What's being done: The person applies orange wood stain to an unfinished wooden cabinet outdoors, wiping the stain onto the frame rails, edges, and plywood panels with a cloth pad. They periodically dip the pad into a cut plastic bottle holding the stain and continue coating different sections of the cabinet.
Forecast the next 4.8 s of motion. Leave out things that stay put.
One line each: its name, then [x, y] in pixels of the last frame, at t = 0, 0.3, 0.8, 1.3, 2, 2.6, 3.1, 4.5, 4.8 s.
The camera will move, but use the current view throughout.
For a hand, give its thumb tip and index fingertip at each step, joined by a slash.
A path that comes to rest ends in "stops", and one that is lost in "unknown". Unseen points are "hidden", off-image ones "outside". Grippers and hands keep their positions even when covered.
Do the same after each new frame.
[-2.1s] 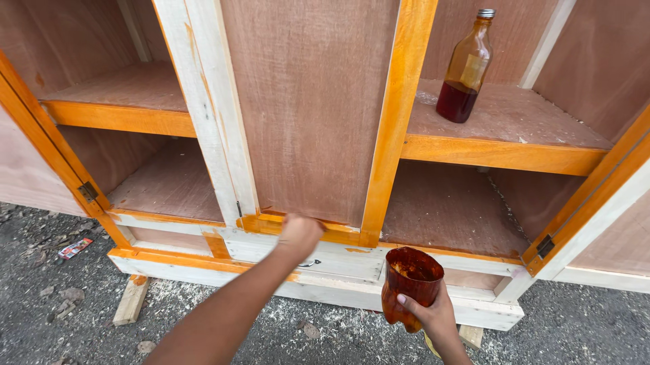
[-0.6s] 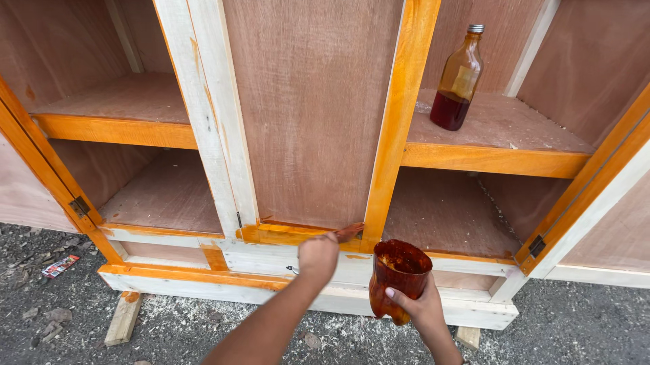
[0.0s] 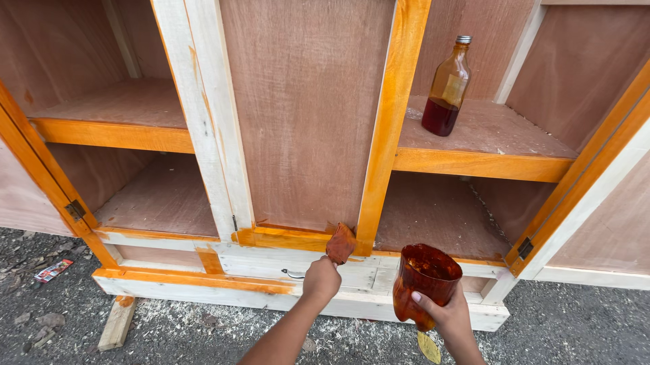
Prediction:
cloth-wrapped staining brush: [340, 244] [351, 240] [340, 236] [341, 223] [352, 237] [373, 51] [352, 206] [385, 2] outside
cut plastic bottle cup of stain: [426, 286] [423, 287] [441, 295] [421, 291] [414, 289] [429, 243] [436, 223] [451, 191] [463, 191]
left hand: [336, 263]/[331, 265] [344, 267]/[336, 257] [323, 247]/[322, 242] [326, 240]/[321, 240] [345, 248]/[339, 253] [357, 83]/[353, 89] [343, 221]/[337, 223] outside/[372, 29] outside/[368, 7]
right hand: [415, 294]/[435, 273] [412, 294]/[432, 274] [429, 301]/[450, 277] [411, 297]/[432, 274] [403, 295]/[425, 271] [416, 256]/[440, 227] [423, 233]/[449, 205] [439, 203]/[467, 169] [451, 202]/[479, 168]

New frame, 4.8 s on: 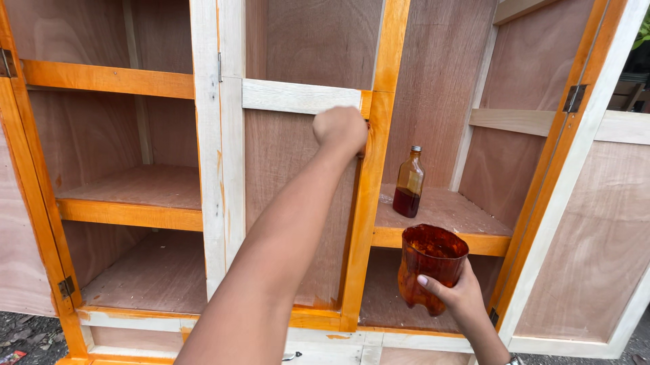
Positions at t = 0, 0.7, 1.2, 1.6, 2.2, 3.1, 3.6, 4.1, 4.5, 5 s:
cloth-wrapped staining brush: [355, 130] [346, 124] [357, 154] [359, 159] [363, 146] [366, 147] [350, 143] [350, 142] [356, 138] [256, 114]
cut plastic bottle cup of stain: [431, 268] [449, 272] [438, 275] [440, 275] [436, 265] [433, 281] [427, 283] [445, 289] [432, 292] [409, 288]
left hand: [350, 126]/[349, 133] [336, 156]/[331, 160] [347, 175]/[343, 162] [346, 181]/[346, 163] [347, 175]/[345, 157] [349, 175]/[341, 160] [355, 169]/[357, 177] [357, 158]/[354, 171] [367, 155]/[363, 164] [264, 118]/[266, 126]
right hand: [421, 277]/[441, 249] [439, 284]/[459, 254] [427, 284]/[448, 256] [431, 284]/[449, 257] [425, 275]/[446, 248] [423, 290]/[445, 262] [418, 294]/[436, 268] [434, 296]/[455, 270] [423, 300]/[443, 273] [400, 298]/[418, 269]

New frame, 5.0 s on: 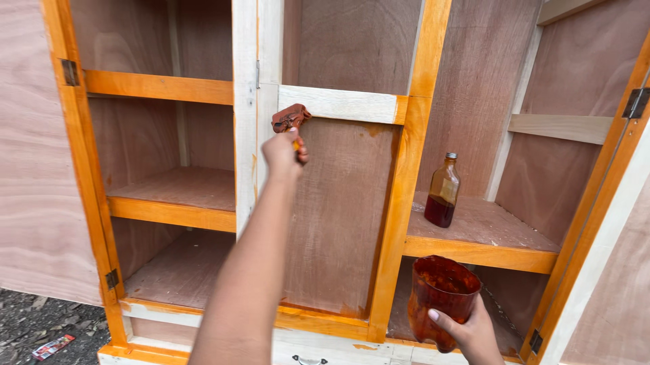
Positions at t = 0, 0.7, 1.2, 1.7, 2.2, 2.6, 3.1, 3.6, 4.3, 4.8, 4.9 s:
cloth-wrapped staining brush: [290, 120] [301, 133] [385, 145] [305, 140] [387, 145] [320, 139] [292, 134] [288, 135] [260, 159] [270, 137] [280, 136]
cut plastic bottle cup of stain: [442, 301] [443, 299] [442, 276] [437, 258] [444, 263] [426, 264] [394, 266] [400, 274] [388, 275] [387, 280] [390, 281]
left hand: [298, 124]/[299, 132] [305, 139]/[320, 148] [389, 160]/[394, 173] [295, 157]/[300, 165] [386, 165]/[388, 170] [323, 146]/[326, 160] [298, 158]/[298, 160] [287, 147]/[288, 151] [263, 197]/[249, 177] [270, 180]/[261, 177] [278, 181]/[270, 175]
right hand: [433, 311]/[452, 282] [433, 309]/[454, 277] [431, 285]/[452, 261] [427, 267]/[444, 240] [436, 272]/[451, 246] [420, 273]/[433, 246] [386, 276]/[400, 248] [393, 281]/[407, 254] [381, 283]/[395, 255] [380, 288]/[394, 263] [383, 290]/[397, 264]

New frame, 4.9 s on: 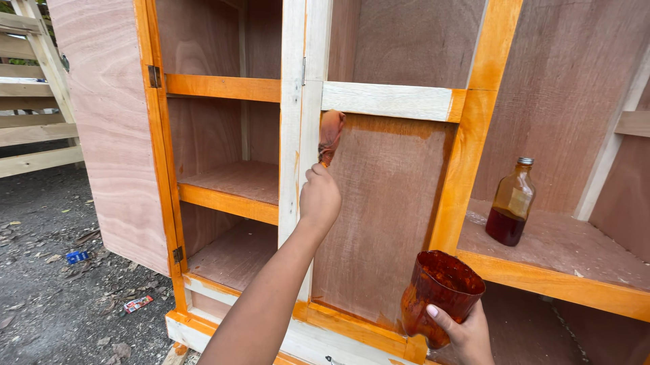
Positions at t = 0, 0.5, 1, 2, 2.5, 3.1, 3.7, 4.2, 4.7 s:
cloth-wrapped staining brush: [330, 135] [332, 131] [323, 205] [319, 263] [320, 175] [316, 259] [313, 295] [316, 276] [336, 190]
cut plastic bottle cup of stain: [441, 298] [436, 289] [443, 293] [436, 319] [435, 317] [403, 340] [424, 347] [421, 338] [427, 306]
left hand: [326, 179]/[318, 173] [334, 165]/[316, 159] [322, 231]/[317, 230] [320, 291]/[316, 290] [320, 203]/[311, 196] [315, 292]/[311, 290] [312, 322]/[306, 322] [315, 297]/[304, 291] [333, 218]/[329, 200]
right hand: [431, 306]/[451, 280] [426, 299]/[445, 273] [435, 303]/[456, 269] [425, 329]/[445, 300] [426, 328]/[444, 298] [394, 353]/[412, 323] [412, 360]/[432, 330] [411, 348]/[430, 317] [417, 317]/[444, 285]

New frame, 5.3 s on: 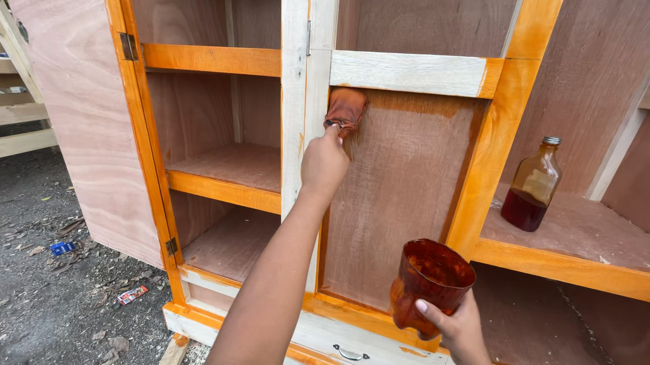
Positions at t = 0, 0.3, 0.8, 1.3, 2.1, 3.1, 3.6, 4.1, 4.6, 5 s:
cloth-wrapped staining brush: [345, 111] [340, 163] [344, 126] [330, 250] [334, 300] [339, 153] [337, 246] [355, 107] [346, 177] [330, 296]
cut plastic bottle cup of stain: [431, 288] [418, 296] [427, 300] [398, 327] [419, 346] [430, 310] [429, 321] [434, 302] [417, 306] [418, 322]
left hand: [337, 144]/[336, 135] [336, 197]/[331, 179] [336, 159]/[337, 144] [324, 280]/[323, 267] [338, 306]/[321, 298] [328, 167]/[325, 157] [336, 275]/[331, 256] [348, 136]/[349, 123] [342, 210]/[339, 194] [329, 323]/[327, 308]
right hand: [422, 303]/[442, 271] [411, 309]/[431, 272] [418, 313]/[439, 279] [389, 340]/[406, 307] [410, 354]/[430, 326] [420, 323]/[441, 288] [420, 336]/[440, 294] [424, 316]/[446, 280] [410, 319]/[429, 283] [410, 333]/[429, 299]

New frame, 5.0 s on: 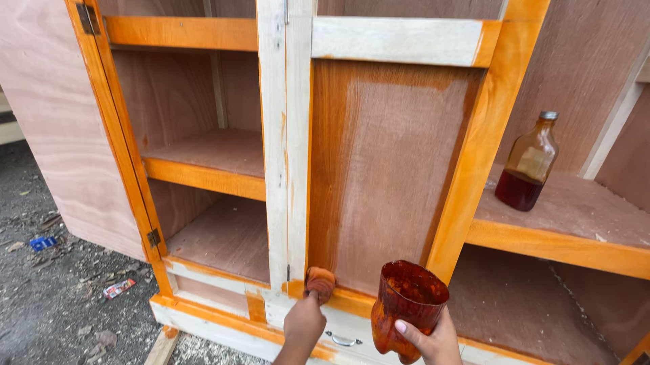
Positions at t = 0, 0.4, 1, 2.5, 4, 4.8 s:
cloth-wrapped staining brush: [319, 285] [326, 272] [323, 288] hidden [336, 169] [344, 137]
cut plastic bottle cup of stain: [407, 309] [399, 321] [406, 332] [457, 336] [425, 317] [417, 293]
left hand: [318, 312]/[316, 297] [332, 281]/[309, 268] [334, 293]/[309, 279] [369, 292]/[360, 288] [325, 204]/[321, 185] [339, 179]/[334, 155]
right hand: [399, 320]/[419, 285] [389, 335]/[407, 300] [397, 348]/[416, 310] [447, 352]/[467, 318] [412, 330]/[434, 296] [409, 305]/[433, 272]

